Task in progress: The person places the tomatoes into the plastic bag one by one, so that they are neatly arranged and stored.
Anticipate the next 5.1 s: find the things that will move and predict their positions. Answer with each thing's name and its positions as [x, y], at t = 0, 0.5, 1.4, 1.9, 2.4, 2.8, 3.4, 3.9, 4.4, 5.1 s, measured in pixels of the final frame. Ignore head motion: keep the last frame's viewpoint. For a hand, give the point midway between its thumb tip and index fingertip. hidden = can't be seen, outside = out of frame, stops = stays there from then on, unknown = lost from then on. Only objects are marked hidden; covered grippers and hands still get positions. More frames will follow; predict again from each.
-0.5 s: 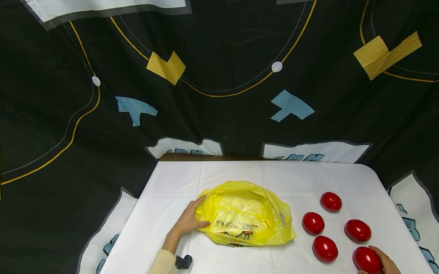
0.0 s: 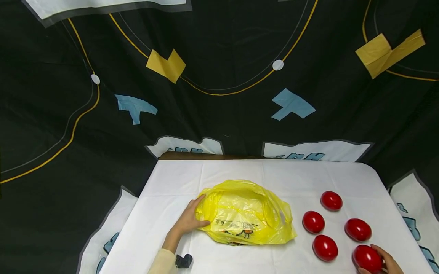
red tomato: hidden hidden [278, 219] [257, 218] [245, 218] [239, 218] [230, 221] [224, 223] stops

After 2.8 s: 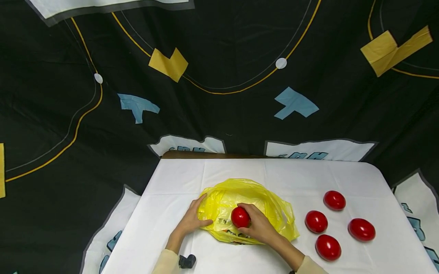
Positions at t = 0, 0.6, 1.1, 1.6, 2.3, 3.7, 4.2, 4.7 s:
red tomato: [241, 218] [232, 220] [226, 222] stops
right hand: [232, 216] [224, 218] [219, 219] [217, 219] [224, 218] [325, 246] [322, 245] [317, 244]

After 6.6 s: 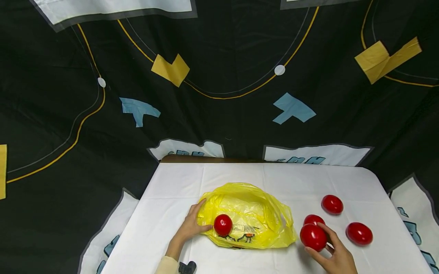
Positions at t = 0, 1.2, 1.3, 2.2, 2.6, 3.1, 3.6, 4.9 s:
red tomato: [313, 237] [252, 220] [250, 221] [241, 229] stops
right hand: [304, 233] [244, 218] [241, 219] [233, 227] [232, 227] [232, 228] [237, 225] unknown

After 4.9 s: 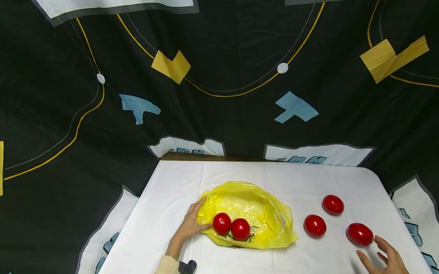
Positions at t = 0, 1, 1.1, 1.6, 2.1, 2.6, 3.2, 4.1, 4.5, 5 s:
red tomato: [359, 234] [361, 233] [361, 233] [361, 234] [364, 236] [358, 234] [346, 231] [315, 237] [303, 239] [291, 241]

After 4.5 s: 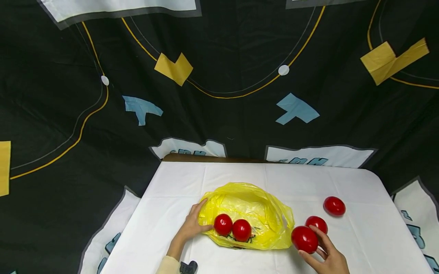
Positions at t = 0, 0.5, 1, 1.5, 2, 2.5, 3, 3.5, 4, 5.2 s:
red tomato: [305, 240] [292, 242] [277, 235] [267, 232] [262, 233] stops
right hand: [297, 235] [284, 236] [269, 231] [260, 228] [254, 230] [253, 232] [253, 235] [252, 236] [253, 235] [282, 231]

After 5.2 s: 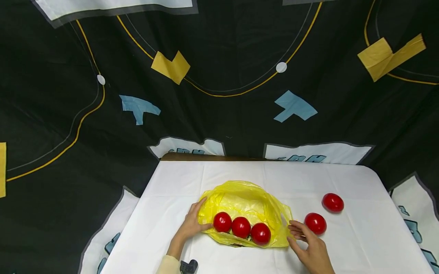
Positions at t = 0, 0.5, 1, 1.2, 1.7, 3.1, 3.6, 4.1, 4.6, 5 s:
red tomato: [316, 224] [316, 224] [316, 224] [316, 224] [315, 223] [312, 218] [304, 212] [287, 210] [258, 212] [247, 210]
right hand: [281, 229] [317, 225] [316, 224] [314, 223] [309, 221] [305, 215] [296, 209] [278, 208] [252, 210] [239, 208]

